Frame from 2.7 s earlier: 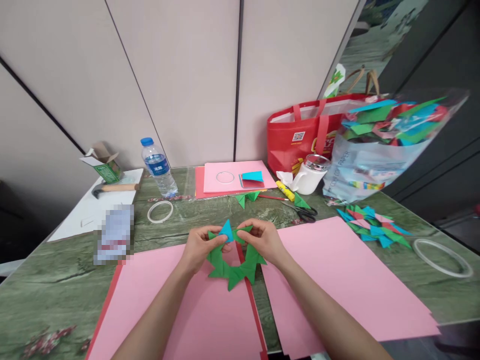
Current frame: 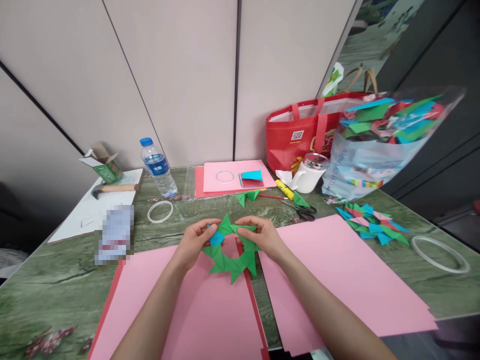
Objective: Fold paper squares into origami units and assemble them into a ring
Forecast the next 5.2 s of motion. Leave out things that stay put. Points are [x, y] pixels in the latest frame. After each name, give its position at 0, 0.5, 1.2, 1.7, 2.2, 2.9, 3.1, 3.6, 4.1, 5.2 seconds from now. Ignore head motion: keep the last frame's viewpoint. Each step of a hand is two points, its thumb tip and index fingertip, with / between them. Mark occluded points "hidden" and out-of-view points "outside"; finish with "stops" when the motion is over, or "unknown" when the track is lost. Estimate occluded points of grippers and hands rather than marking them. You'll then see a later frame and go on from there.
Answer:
green and blue origami ring: [231, 249] [235, 243] [242, 229] [241, 229] [244, 222] [244, 210] [237, 213] [235, 223] [229, 240] [230, 239]
left hand: [217, 225]/[221, 220] [209, 220]/[221, 217] [214, 223]/[220, 220] [219, 227]/[220, 218] [225, 235]/[219, 212] [241, 250]/[250, 243] [245, 256]/[252, 235] [221, 232]/[223, 227] [219, 228]/[220, 218] [218, 226]/[222, 230]
right hand: [240, 230]/[237, 224] [244, 224]/[241, 218] [253, 214]/[252, 208] [253, 214]/[252, 208] [258, 210]/[257, 204] [267, 205]/[263, 200] [261, 209]/[256, 202] [253, 214]/[249, 207] [240, 230]/[236, 220] [242, 230]/[236, 223]

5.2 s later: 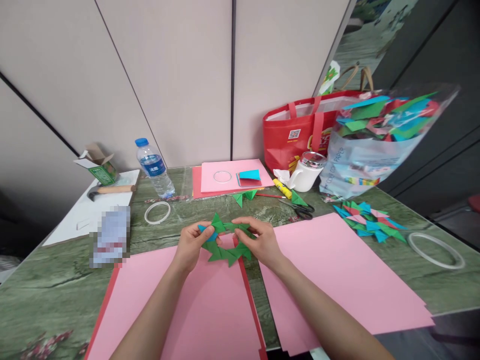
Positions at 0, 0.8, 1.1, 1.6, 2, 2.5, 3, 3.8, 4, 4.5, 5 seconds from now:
green and blue origami ring: [227, 240] [226, 243] [226, 244] [228, 243] [228, 244] [231, 248] [232, 252] [224, 238] [224, 239] [227, 252] [223, 248]
left hand: [215, 227]/[219, 231] [219, 231]/[220, 221] [220, 231]/[222, 221] [217, 228]/[224, 233] [216, 226]/[223, 232] [219, 230]/[227, 238] [221, 232]/[231, 242] [212, 224]/[217, 230] [213, 226]/[218, 231] [216, 228]/[225, 219] [209, 221]/[216, 225]
right hand: [239, 231]/[232, 224] [236, 228]/[231, 224] [235, 229]/[234, 216] [238, 224]/[245, 231] [238, 224]/[244, 230] [237, 225]/[237, 230] [235, 231]/[229, 229] [240, 222]/[238, 223] [239, 224]/[244, 234] [235, 228]/[233, 237] [237, 222]/[233, 246]

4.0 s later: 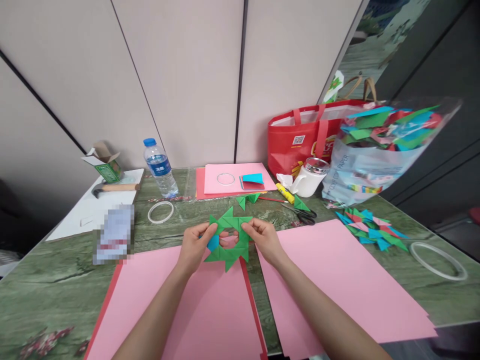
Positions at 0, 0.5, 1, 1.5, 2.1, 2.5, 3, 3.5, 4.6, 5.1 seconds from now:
green and blue origami ring: [228, 239] [231, 253] [227, 248] [228, 247] [226, 257] [224, 256] [219, 246] [225, 248] [227, 225] [226, 220]
left hand: [218, 226]/[222, 231] [221, 228]/[230, 220] [215, 221]/[221, 225] [208, 221]/[220, 221] [216, 228]/[228, 215] [219, 233]/[226, 216] [211, 221]/[217, 213] [217, 222]/[226, 217] [214, 222]/[216, 229] [227, 232]/[225, 228]
right hand: [243, 225]/[247, 235] [239, 229]/[238, 238] [242, 223]/[237, 247] [244, 221]/[239, 243] [244, 219]/[236, 236] [243, 223]/[244, 235] [240, 226]/[232, 228] [240, 223]/[233, 244] [224, 249]/[223, 231] [230, 235]/[228, 250]

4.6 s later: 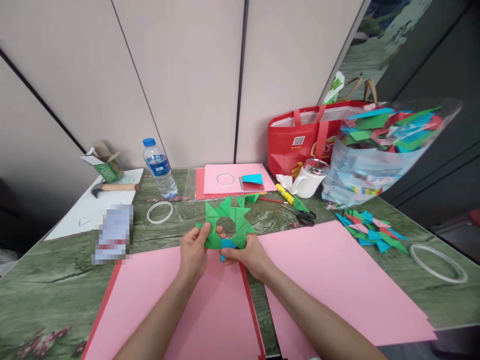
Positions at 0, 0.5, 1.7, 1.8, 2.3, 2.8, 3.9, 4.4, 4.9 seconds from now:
green and blue origami ring: [227, 226] [226, 221] [338, 226] stops
bunch of green origami units: [249, 199] [249, 199] [249, 199] [249, 199] [245, 202] [230, 213] [218, 221] [229, 214] [295, 202]
left hand: [213, 224]/[215, 230] [226, 234]/[224, 229] [220, 229]/[218, 224] [220, 230]/[219, 225] [226, 237]/[225, 234] [223, 234]/[221, 229] [220, 232]/[214, 224] [220, 231]/[212, 220] [220, 232]/[215, 224]
right hand: [223, 251]/[222, 233] [229, 236]/[227, 251] unknown

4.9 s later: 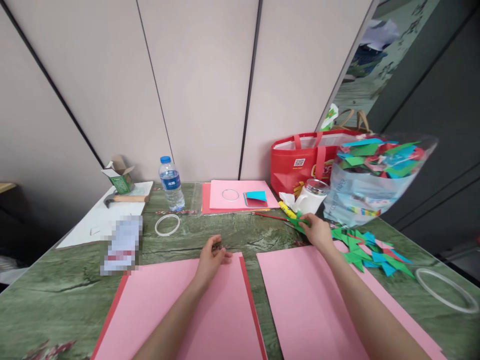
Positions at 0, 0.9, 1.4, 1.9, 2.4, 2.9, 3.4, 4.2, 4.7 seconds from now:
bunch of green origami units: [299, 220] [191, 194] [186, 199] stops
stack of small paper squares: [256, 200] [256, 200] [256, 200] [252, 199] [250, 201] [251, 198] [243, 211] [221, 246] [227, 245]
blue paper square: [257, 195] [257, 195] [257, 195] [251, 196] [249, 196] [251, 195] [243, 210] [222, 253] [226, 251]
left hand: [228, 247]/[222, 239] [226, 245]/[221, 240] [227, 246]/[221, 240] [227, 245]/[222, 239] [225, 247]/[220, 239] [226, 246]/[219, 238] [224, 243]/[220, 239] [218, 237]/[218, 234] [218, 243]/[212, 224]
right hand: [302, 222]/[301, 221] [200, 186]/[200, 180] [196, 194]/[197, 191] [246, 204]/[250, 187] [251, 212]/[248, 193] [249, 202]/[252, 202] unknown

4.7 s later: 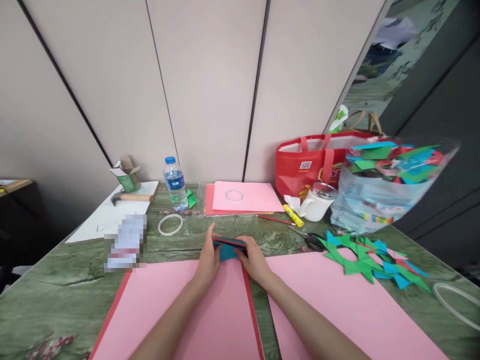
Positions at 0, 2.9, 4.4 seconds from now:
stack of small paper squares: [229, 246] [230, 231] [230, 231]
blue paper square: [227, 252] [229, 232] [234, 223]
left hand: [220, 244]/[214, 225] [220, 249]/[225, 236] [224, 242]/[215, 225]
right hand: [238, 248]/[234, 240] [252, 244]/[244, 240] [249, 236]/[242, 230]

